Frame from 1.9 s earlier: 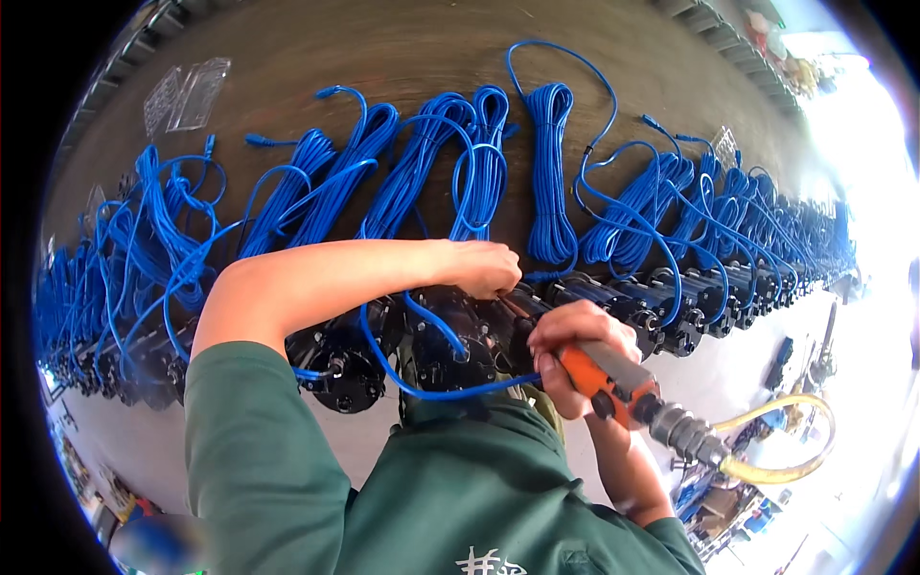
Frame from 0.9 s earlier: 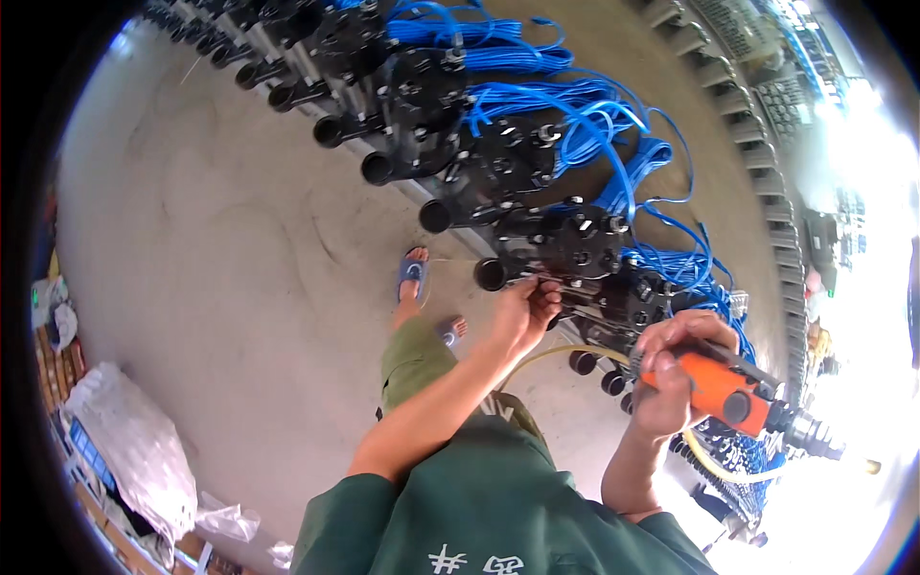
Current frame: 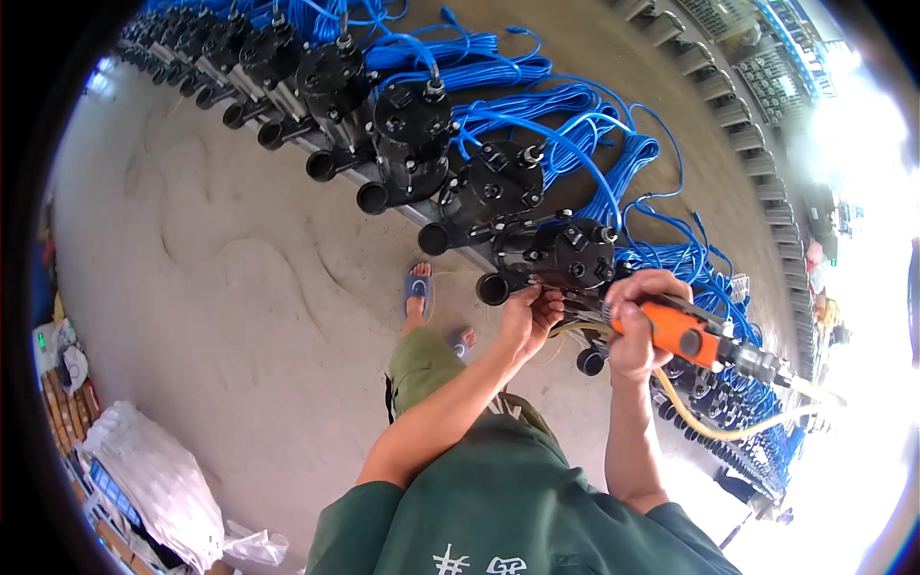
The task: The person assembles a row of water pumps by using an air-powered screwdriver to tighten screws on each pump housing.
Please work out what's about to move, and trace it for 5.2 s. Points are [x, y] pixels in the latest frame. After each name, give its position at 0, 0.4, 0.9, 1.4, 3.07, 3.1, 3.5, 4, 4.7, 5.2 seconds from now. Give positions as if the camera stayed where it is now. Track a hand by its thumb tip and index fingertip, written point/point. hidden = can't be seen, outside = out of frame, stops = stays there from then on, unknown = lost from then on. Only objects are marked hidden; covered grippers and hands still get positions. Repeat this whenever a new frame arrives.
orange air screwdriver with yellow hose: [676, 332] [686, 311] [681, 234] [683, 229] [702, 207] [713, 230] [663, 317] [646, 274] [750, 400] [681, 306]
black water pump with blue cable: [563, 259] [550, 252] [555, 243] [554, 239] [570, 252] [570, 250] [568, 253] [550, 238] [567, 250] [567, 250]
left hand: [536, 284]/[549, 288] [528, 289]/[499, 251] [539, 277]/[509, 221] [539, 273]/[516, 229] [553, 288]/[540, 219] [552, 287]/[537, 219] [545, 285]/[523, 214] [535, 276]/[516, 213] [548, 288]/[548, 282] [548, 287]/[548, 280]
right hand: [629, 307]/[651, 283] [637, 281]/[656, 259] [649, 220]/[651, 215] [661, 222]/[669, 206] [639, 181]/[656, 156] [655, 202]/[674, 174] [619, 290]/[636, 270] [607, 271]/[618, 250] [725, 370]/[751, 346] [647, 297]/[654, 286]

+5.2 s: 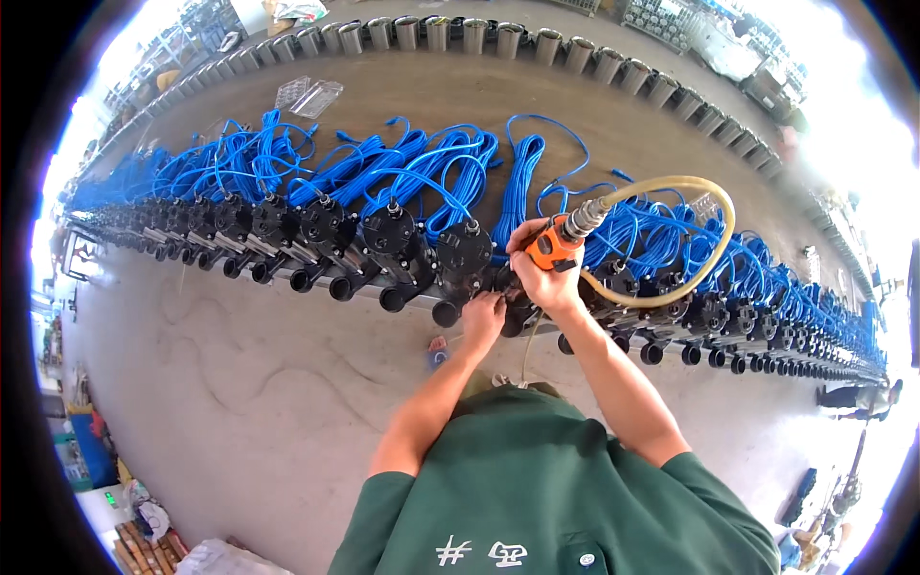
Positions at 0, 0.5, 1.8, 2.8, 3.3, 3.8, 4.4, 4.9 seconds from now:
orange air screwdriver with yellow hose: [555, 243] [626, 272] [626, 244] [580, 211] [578, 216] [647, 214] [645, 276] [618, 264]
left hand: [502, 298]/[501, 293] [507, 282]/[503, 282] [536, 287]/[536, 281] [507, 276]/[508, 276] [509, 273]/[506, 273] [485, 207]/[485, 205] [542, 301]/[548, 299] [538, 305]/[547, 302]
right hand: [519, 253]/[517, 242] [580, 253]/[583, 233] [589, 227]/[604, 224] [544, 213]/[554, 190] [534, 209]/[542, 195] [578, 203]/[584, 176] [603, 281]/[604, 242] [577, 270]/[580, 245]

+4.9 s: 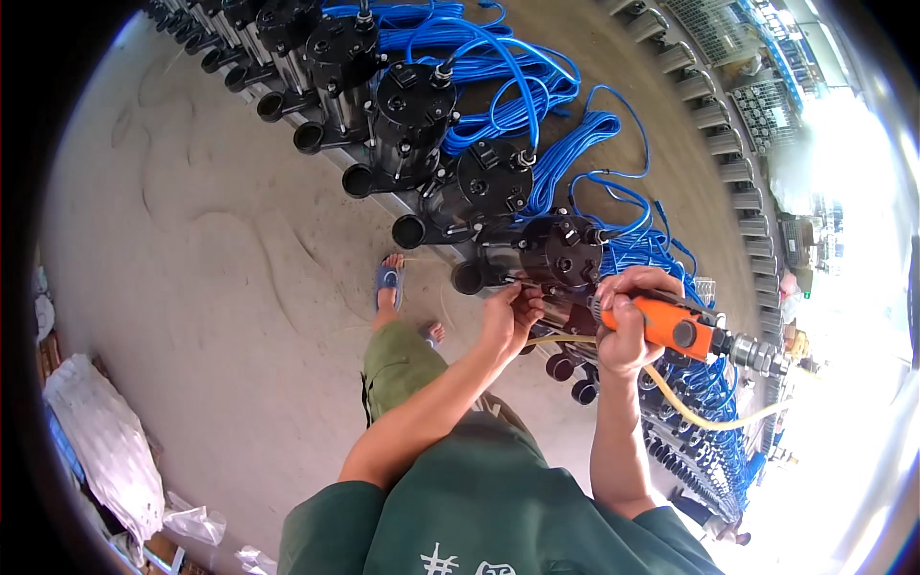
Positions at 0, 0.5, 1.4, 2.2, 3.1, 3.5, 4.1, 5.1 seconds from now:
orange air screwdriver with yellow hose: [667, 326] [635, 243] [625, 210] [678, 235] [681, 313] [674, 204] [652, 194] [731, 415]
black water pump with blue cable: [546, 253] [529, 261] [532, 245] [542, 243] [543, 253] [559, 266] [547, 255] [541, 241]
left hand: [515, 282]/[526, 285] [527, 285]/[494, 224] [511, 275]/[497, 225] [515, 270]/[493, 241] [520, 286]/[502, 218] [527, 305]/[530, 226] [521, 285]/[526, 220] [517, 275]/[497, 225]
right hand: [617, 298]/[640, 275] [575, 224]/[590, 199] [600, 217]/[616, 188] [659, 219]/[660, 220] [629, 281]/[651, 248] [626, 179]/[638, 168] [616, 175]/[627, 159] [710, 388]/[731, 369]

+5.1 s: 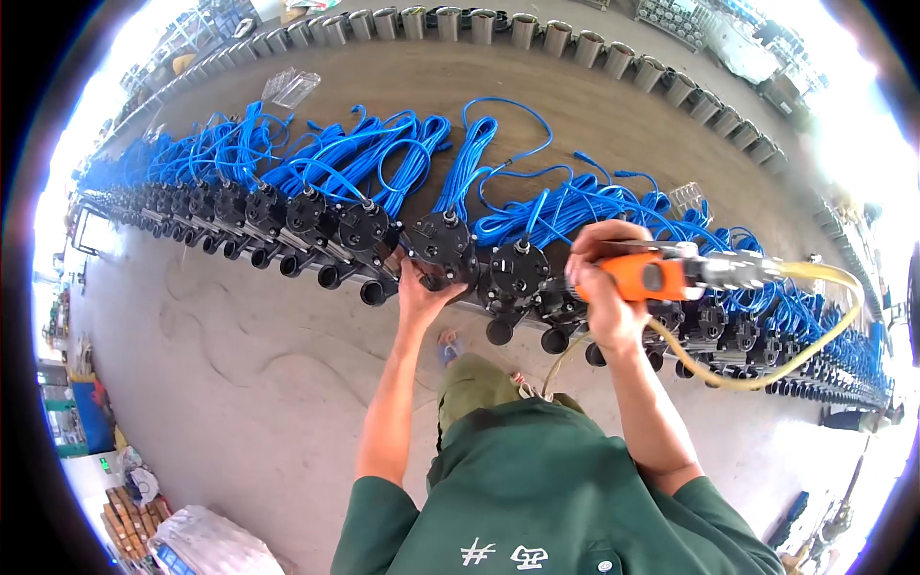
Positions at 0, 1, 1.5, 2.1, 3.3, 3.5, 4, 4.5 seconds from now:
orange air screwdriver with yellow hose: [644, 276] [606, 257] [583, 274] [546, 252] [517, 250] [567, 263] [758, 307] [662, 269]
left hand: [460, 284]/[424, 258] [477, 316]/[452, 293] [492, 308]/[490, 303] [475, 309]/[472, 300] [487, 310]/[488, 301] [467, 303]/[468, 294] [499, 232]/[496, 228] [516, 281]/[520, 284]
right hand: [584, 265]/[593, 232] [554, 247]/[558, 219] [523, 273]/[520, 239] [499, 267]/[493, 242] [477, 274]/[468, 253] [510, 275]/[504, 246] [702, 294]/[728, 277] [609, 260]/[634, 245]

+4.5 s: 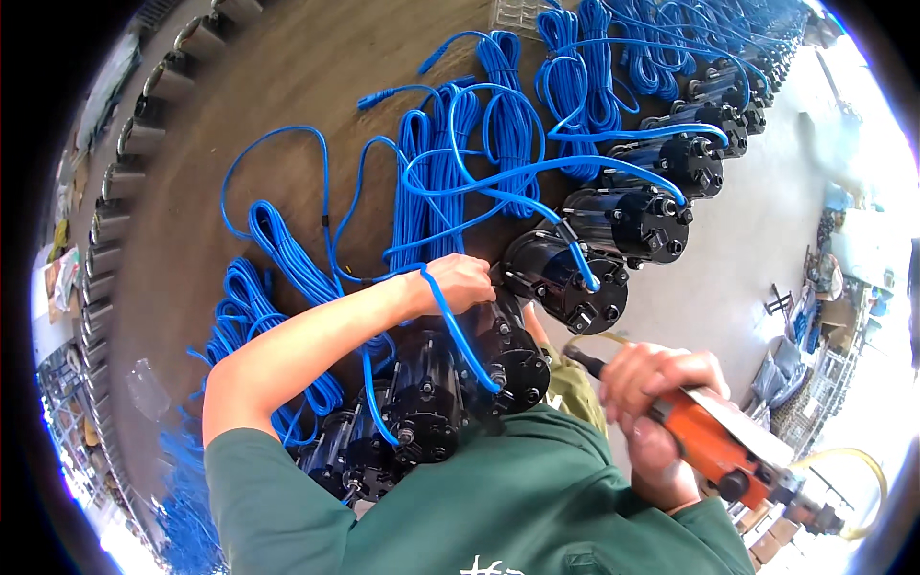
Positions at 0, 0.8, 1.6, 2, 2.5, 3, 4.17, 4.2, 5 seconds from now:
orange air screwdriver with yellow hose: [713, 444] [636, 512] [528, 475] [521, 449] [437, 383] [466, 387] [688, 495] [699, 510] [685, 402]
left hand: [474, 301]/[479, 297] [458, 339]/[456, 330] [463, 336]/[462, 329] [436, 310]/[431, 302] [479, 426]/[475, 407] [452, 324]/[451, 296] [520, 315]/[526, 303] [519, 310]/[523, 299] [515, 298]/[521, 290]
right hand: [630, 419]/[649, 379] [558, 469]/[567, 447] [473, 439]/[450, 440] [459, 431]/[435, 422] [419, 413]/[397, 404] [434, 401]/[399, 385] [586, 475]/[544, 471] [618, 485]/[580, 491] [624, 398]/[593, 382]

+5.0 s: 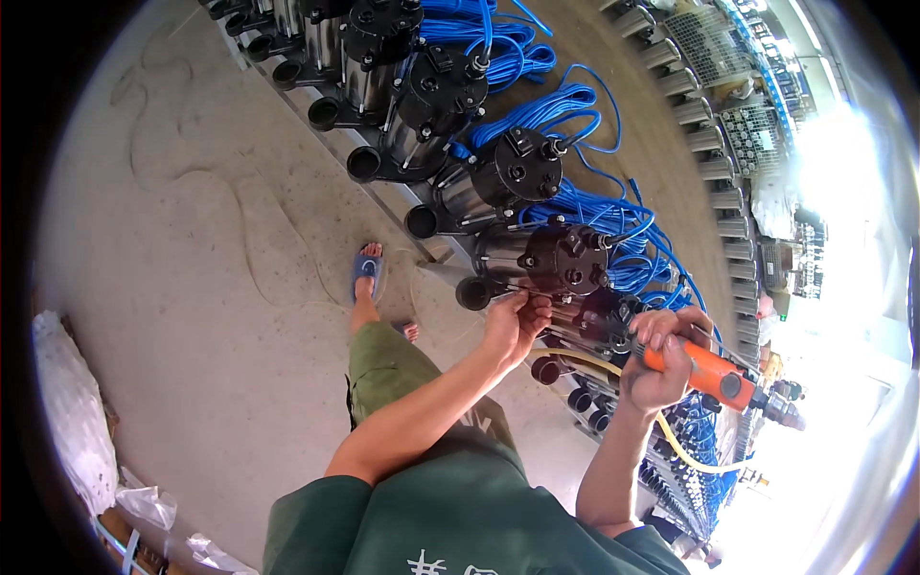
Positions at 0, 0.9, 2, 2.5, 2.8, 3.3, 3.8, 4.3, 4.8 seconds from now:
orange air screwdriver with yellow hose: [707, 372] [676, 325] [713, 305] [667, 257] [713, 278] [674, 229] [688, 348] [667, 351] [760, 514]
black water pump with blue cable: [553, 260] [553, 260] [546, 252] [529, 252] [548, 271] [548, 274] [547, 297] [548, 299] [520, 249]
left hand: [522, 291]/[537, 294] [520, 292]/[533, 296] [527, 292]/[513, 211] [519, 296]/[512, 219] [531, 306]/[526, 226] [524, 302]/[525, 231] [518, 314]/[522, 249] [526, 311]/[535, 244] [515, 287]/[509, 221]
right hand: [670, 341]/[681, 306] [631, 302]/[637, 269] [682, 255]/[694, 242] [644, 237]/[651, 229] [662, 228]/[674, 208] [630, 201]/[638, 179] [645, 313]/[653, 301] [629, 318]/[639, 303] [744, 487]/[766, 467]

